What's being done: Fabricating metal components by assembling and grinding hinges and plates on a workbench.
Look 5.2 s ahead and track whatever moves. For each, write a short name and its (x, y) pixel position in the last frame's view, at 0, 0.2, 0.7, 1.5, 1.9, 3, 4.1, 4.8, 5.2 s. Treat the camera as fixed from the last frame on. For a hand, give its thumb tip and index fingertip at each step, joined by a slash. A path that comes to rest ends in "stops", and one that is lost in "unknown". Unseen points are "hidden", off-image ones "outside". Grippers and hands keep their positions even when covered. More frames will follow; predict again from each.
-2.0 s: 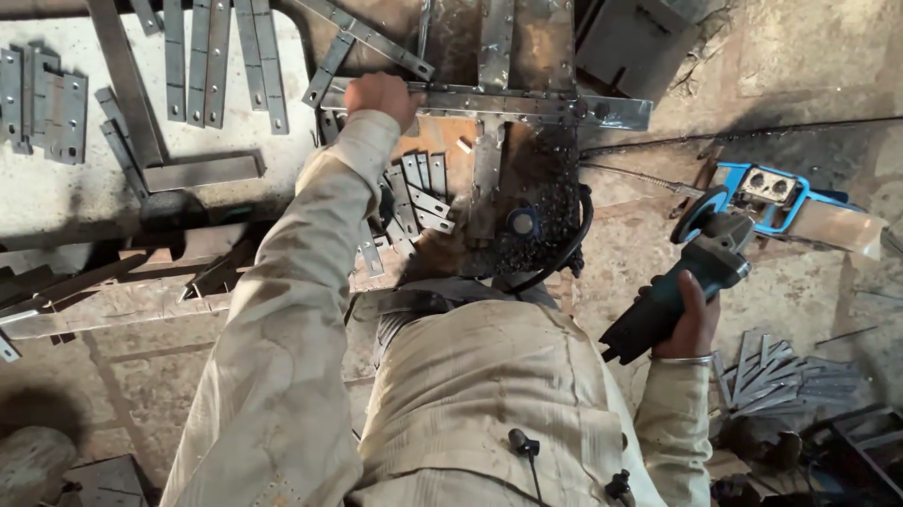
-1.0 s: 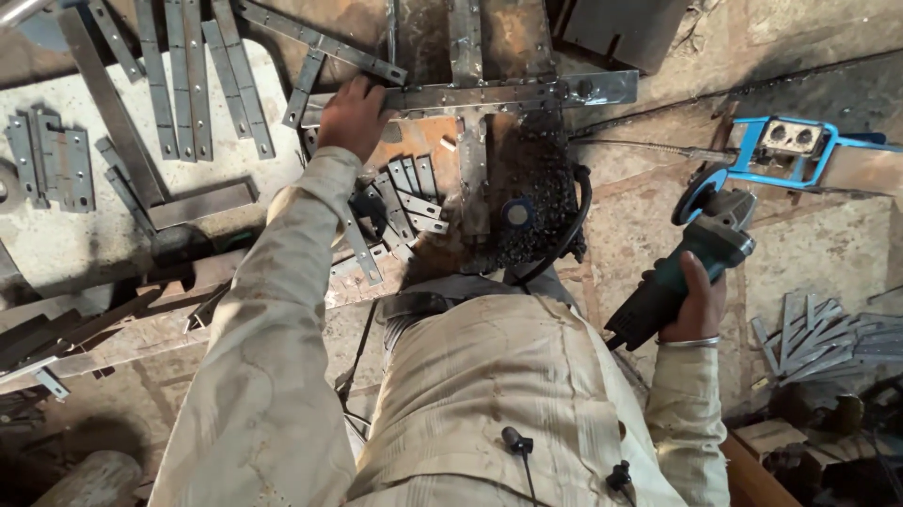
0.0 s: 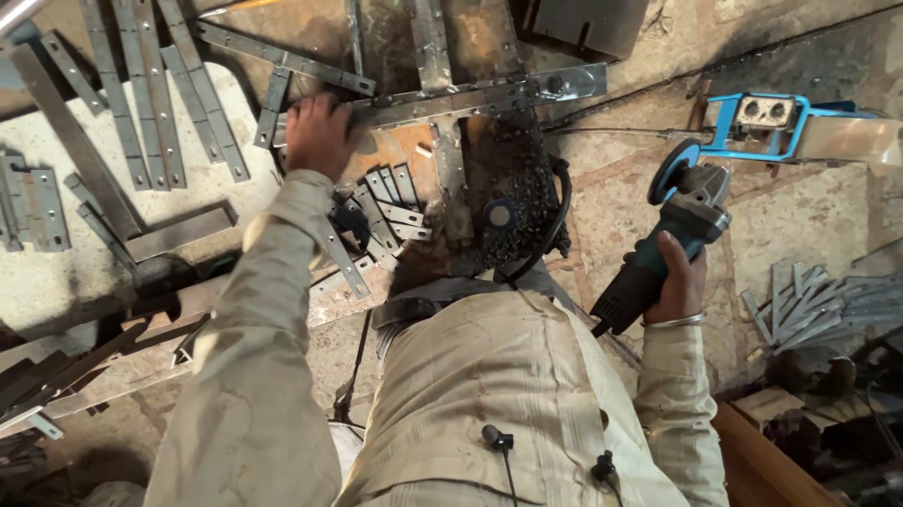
long steel hinge strip with holes: (433, 104) (434, 101) (446, 96) (449, 98) (457, 94) (443, 96) (445, 99) stops
left hand: (365, 126)/(348, 103) (391, 126)/(374, 94) (398, 121)/(388, 96) (409, 124)/(393, 98) (424, 108)/(417, 98) (402, 127)/(389, 106) (408, 129)/(400, 101) (414, 123)/(404, 93) (420, 123)/(410, 100)

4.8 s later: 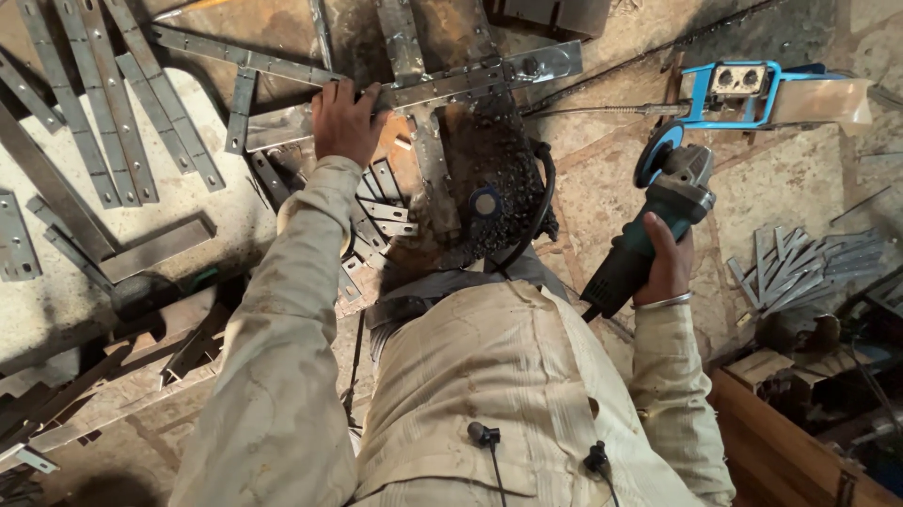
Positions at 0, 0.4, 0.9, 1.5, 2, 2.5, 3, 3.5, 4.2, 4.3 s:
teal angle grinder: (653, 225) (649, 224) (651, 228) (637, 218) (644, 213) (650, 216) (651, 188) (668, 216) (649, 230) (649, 230)
long steel hinge strip with holes: (416, 94) (414, 97) (419, 92) (432, 84) (436, 83) (482, 71) (482, 71) (482, 71) (388, 74) (380, 68)
left hand: (390, 116)/(377, 84) (397, 115)/(385, 92) (405, 106)/(385, 81) (424, 95)/(401, 71) (434, 91)/(411, 67) (474, 22)/outside (461, 33)/outside (360, 44)/(340, 25) (374, 71)/(366, 61) (372, 67)/(363, 63)
right hand: (650, 218)/(658, 205) (644, 218)/(653, 204) (648, 223)/(654, 212) (628, 217)/(641, 197) (634, 211)/(646, 195) (642, 214)/(653, 199) (644, 186)/(658, 166) (669, 209)/(674, 198) (645, 226)/(651, 215) (645, 226)/(650, 216)

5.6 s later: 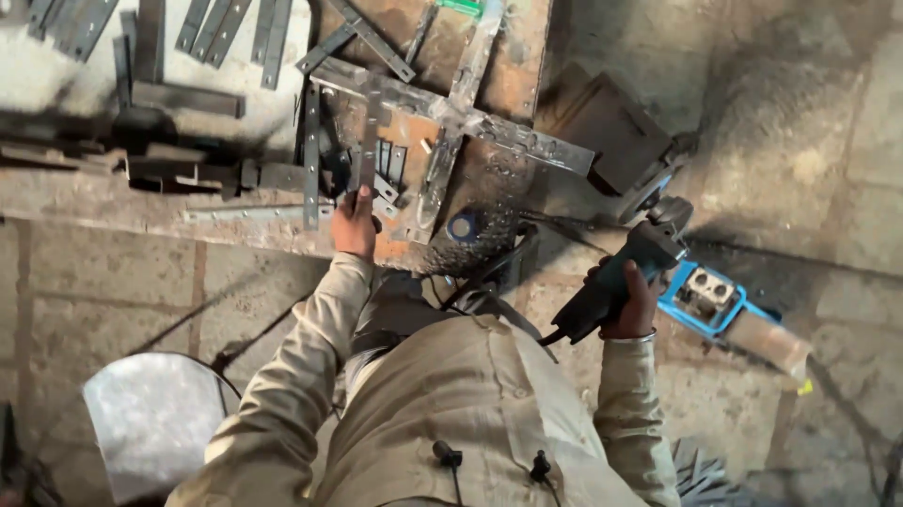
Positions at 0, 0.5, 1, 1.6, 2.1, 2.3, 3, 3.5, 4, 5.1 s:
teal angle grinder: (625, 270) (671, 237) (700, 227) (648, 191) (634, 113) (596, 102) (540, 135) (541, 134) (550, 130) (556, 129)
long steel hinge strip with holes: (370, 144) (404, 178) (357, 247) stops
grinder power cord: (494, 313) (548, 332) (600, 337) (580, 313) (565, 294) (549, 304) (539, 300) (547, 298) (553, 296) (554, 294)
left hand: (368, 188)/(378, 199) (410, 231)/(397, 228) (658, 281)/(640, 261) (627, 277)/(581, 248) (524, 327)/(514, 319) (472, 375)/(464, 378) (468, 384)/(462, 387) (475, 385)/(469, 388) (477, 381)/(472, 385) (479, 378)/(472, 381)
right hand: (629, 264)/(626, 252) (683, 242)/(653, 232) (723, 229)/(678, 214) (647, 196)/(604, 207) (629, 125)/(617, 109) (595, 125)/(584, 84) (544, 159)/(540, 122) (545, 158)/(541, 123) (554, 155)/(549, 117) (562, 155)/(553, 122)

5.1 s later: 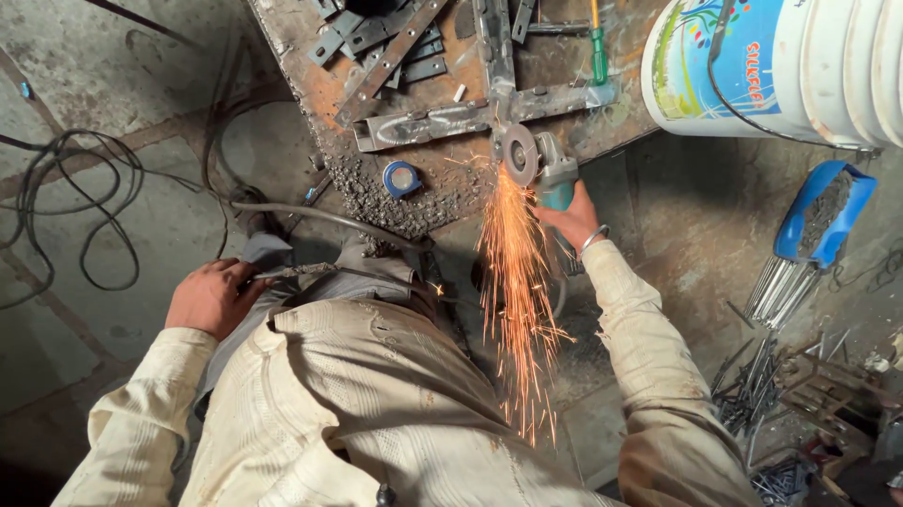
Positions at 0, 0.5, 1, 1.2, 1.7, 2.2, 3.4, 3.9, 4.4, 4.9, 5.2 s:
teal angle grinder: (553, 190) (558, 199) (551, 195) (554, 201) (561, 196) (562, 201) (552, 103) (556, 103) (559, 97) (562, 101) (565, 120)
grinder power cord: (416, 289) (421, 287) (422, 291) (422, 290) (428, 286) (429, 291) (415, 266) (423, 268) (421, 265) (426, 269) (430, 282)
left hand: (266, 283)/(251, 276) (270, 281)/(255, 273) (278, 281)/(264, 272) (280, 283)/(266, 275) (280, 281)/(264, 277) (282, 283)/(268, 276) (280, 294)/(269, 292) (289, 297)/(277, 293) (289, 295)/(276, 292) (293, 296)/(281, 292) (294, 297)/(283, 290)
right hand: (536, 210)/(555, 183) (538, 216)/(566, 195) (532, 210)/(558, 190) (534, 217)/(559, 198) (540, 214)/(565, 194) (543, 217)/(565, 194) (535, 124)/(555, 103) (539, 126)/(559, 99) (539, 119)/(561, 94) (543, 122)/(568, 95) (552, 136)/(569, 112)

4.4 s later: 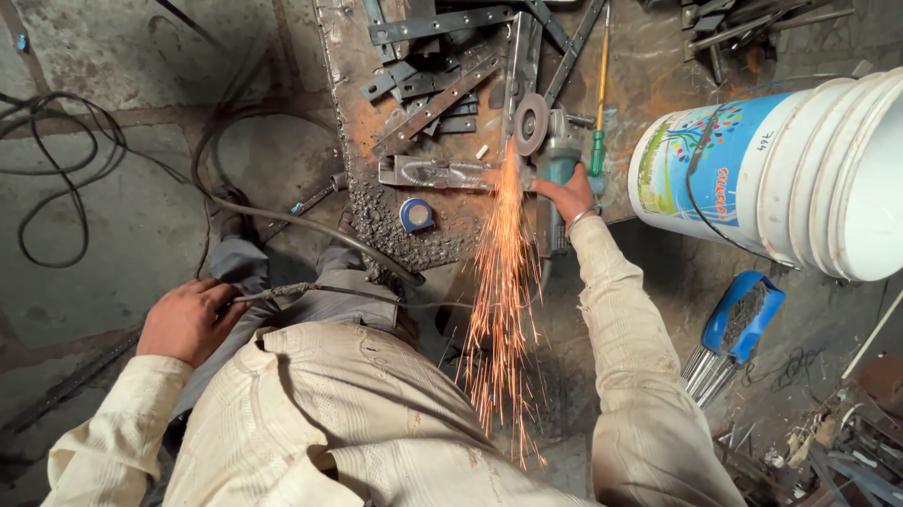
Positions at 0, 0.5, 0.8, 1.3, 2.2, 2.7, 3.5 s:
teal angle grinder: (556, 166) (558, 170) (557, 189) (571, 133) (582, 144) (580, 155) (581, 121)
grinder power cord: (392, 299) (396, 304) (398, 318) (403, 293) (404, 296) (409, 301) (424, 280)
left hand: (244, 306)/(230, 298) (249, 308)/(235, 299) (250, 310)/(238, 298) (254, 308)/(236, 302) (260, 313)/(243, 310) (264, 312)/(247, 309) (273, 312)/(257, 309)
right hand: (535, 182)/(558, 163) (537, 185)/(563, 165) (543, 201)/(561, 181) (554, 147)/(577, 130) (562, 159)/(592, 140) (560, 170)/(584, 152) (564, 135)/(584, 117)

